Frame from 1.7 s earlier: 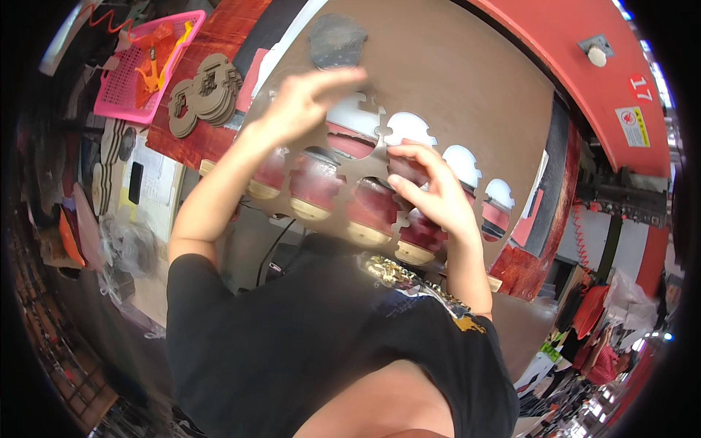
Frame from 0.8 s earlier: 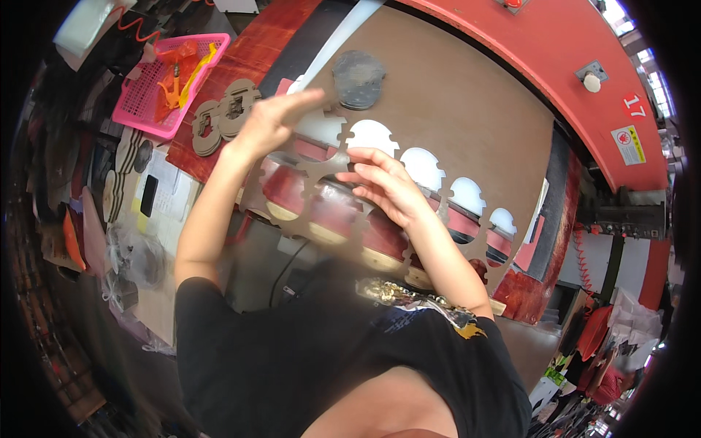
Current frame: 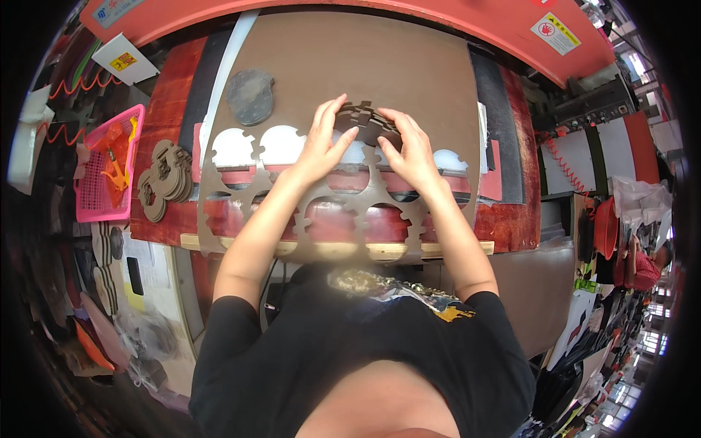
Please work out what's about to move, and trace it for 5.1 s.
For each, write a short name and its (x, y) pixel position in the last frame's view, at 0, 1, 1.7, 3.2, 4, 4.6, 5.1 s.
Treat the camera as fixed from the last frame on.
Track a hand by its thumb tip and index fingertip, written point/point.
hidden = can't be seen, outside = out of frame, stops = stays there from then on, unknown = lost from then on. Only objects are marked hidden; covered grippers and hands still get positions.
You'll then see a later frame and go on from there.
small stack of brown ring-shaped cutouts: (365, 120) hidden (403, 164) (405, 159) (195, 217) (135, 184) (166, 189)
left hand: (357, 132)/(342, 93) (386, 122)/(380, 105) (400, 167)/(402, 148) (387, 134)/(409, 165) (205, 221)/(212, 207) (137, 200)/(134, 187) (164, 197)/(155, 188)
right hand: (379, 136)/(380, 109) (373, 133)/(379, 123) (427, 129)/(413, 143) (540, 181)/(541, 177) (196, 200)/(182, 190) (131, 152)/(129, 146) (188, 153)/(189, 140)

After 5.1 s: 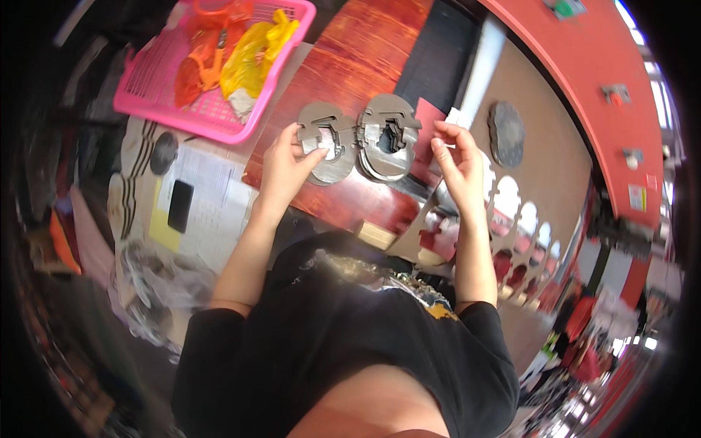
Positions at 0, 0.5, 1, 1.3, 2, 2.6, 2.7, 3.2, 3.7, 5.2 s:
small stack of brown ring-shaped cutouts: (326, 139) (330, 143) (326, 142) (339, 125) (411, 129) (370, 109) (369, 110) (323, 131) (322, 135) (324, 143)
thin brown ring-shaped cutout: hidden hidden hidden hidden hidden hidden hidden (237, 75) (291, 53) (384, 63)
left hand: (323, 149)/(302, 125) (321, 154)/(306, 125) (313, 145)/(305, 117) (324, 138)/(318, 101) (392, 132)/(398, 104) (346, 99)/(355, 81) (334, 95)/(345, 81) (211, 71)/(224, 59) (258, 45)/(279, 36) (366, 51)/(359, 50)
right hand: (431, 142)/(433, 126) (407, 156)/(410, 143) (422, 118)/(422, 109) (376, 147)/(398, 92) (423, 128)/(442, 113) (362, 158)/(384, 128) (372, 143)/(383, 124) (334, 161)/(329, 149) (323, 181)/(315, 165) (419, 160)/(428, 141)

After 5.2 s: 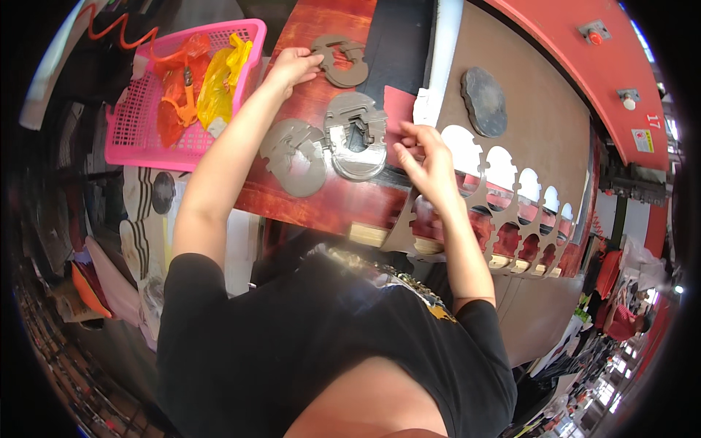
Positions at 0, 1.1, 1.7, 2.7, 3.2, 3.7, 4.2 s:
thick stack of brown ring-shaped cutouts: (356, 135) (354, 140) (361, 140) (334, 218) (331, 214) (339, 225) (342, 220)
left hand: (323, 53)/(318, 53) (276, 133)/(269, 123) (398, 168)/(361, 152) (343, 227)/(318, 190) (348, 223)/(307, 195) (357, 229)/(320, 188) (355, 228)/(336, 188)
right hand: (395, 149)/(401, 128) (338, 95)/(338, 73) (358, 100)/(363, 79) (379, 211)/(359, 161) (360, 221)/(350, 161) (368, 229)/(351, 173) (366, 225)/(352, 170)

